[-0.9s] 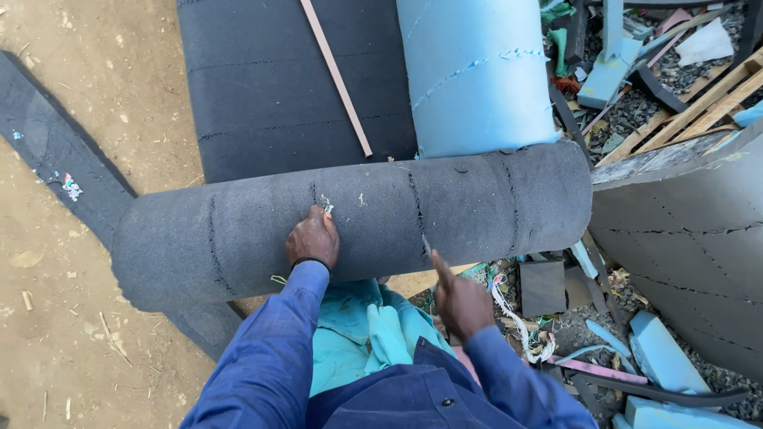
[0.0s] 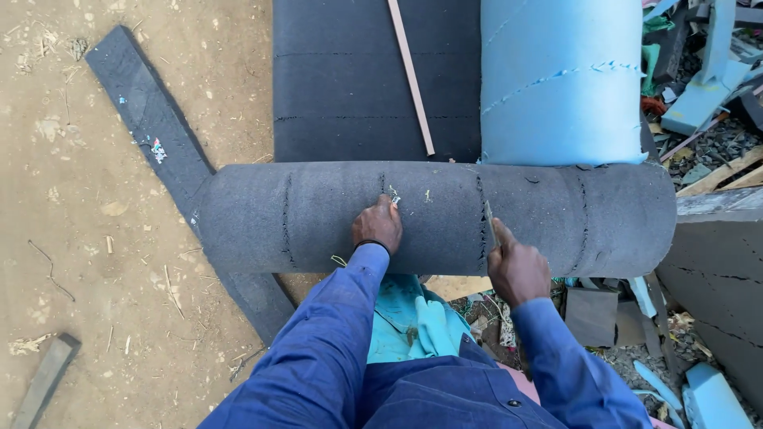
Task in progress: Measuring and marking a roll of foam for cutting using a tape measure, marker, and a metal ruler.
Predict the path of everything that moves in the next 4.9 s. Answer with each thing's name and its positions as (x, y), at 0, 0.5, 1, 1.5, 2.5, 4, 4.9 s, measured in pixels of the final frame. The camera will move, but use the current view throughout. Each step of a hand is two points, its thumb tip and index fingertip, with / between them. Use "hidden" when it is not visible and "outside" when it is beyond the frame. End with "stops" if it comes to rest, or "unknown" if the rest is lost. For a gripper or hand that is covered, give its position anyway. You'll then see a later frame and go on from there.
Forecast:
metal knife: (490, 222) (482, 247) (472, 266) (482, 233) (484, 239) (480, 214) (476, 233)
right hand: (502, 248)/(498, 219) (488, 275)/(488, 248) (481, 288)/(478, 261) (491, 261)/(488, 234) (487, 268)/(485, 241) (484, 246)/(482, 224) (480, 269)/(477, 247)

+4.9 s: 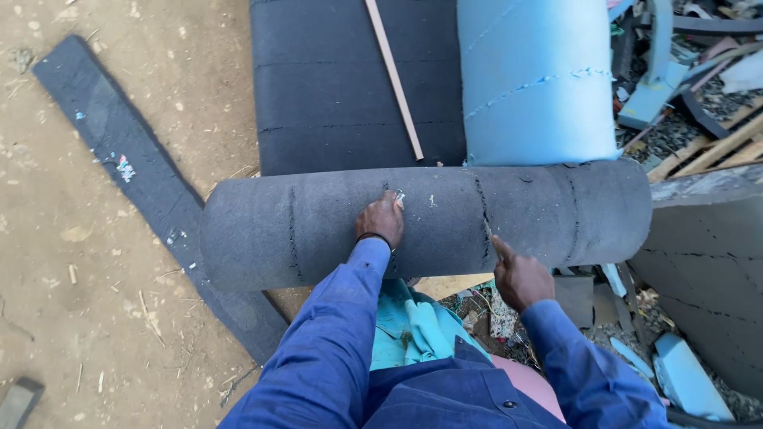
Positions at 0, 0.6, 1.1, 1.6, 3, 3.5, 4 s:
metal knife: (489, 234) (401, 223) (321, 225) (304, 213) (361, 159) (309, 176) (303, 165)
yellow tape measure: hidden (339, 279) (291, 292) (294, 273) (355, 194) (293, 209) (281, 199)
left hand: (397, 203)/(394, 207) (356, 230)/(363, 243) (297, 230)/(311, 234) (276, 200)/(279, 208) (59, 57)/(96, 106) (40, 66)/(50, 74) unknown
right hand: (496, 268)/(489, 247) (402, 253)/(404, 238) (292, 257)/(294, 248) (295, 245)/(291, 248) (336, 206)/(361, 184) (266, 217)/(308, 199) (253, 199)/(300, 185)

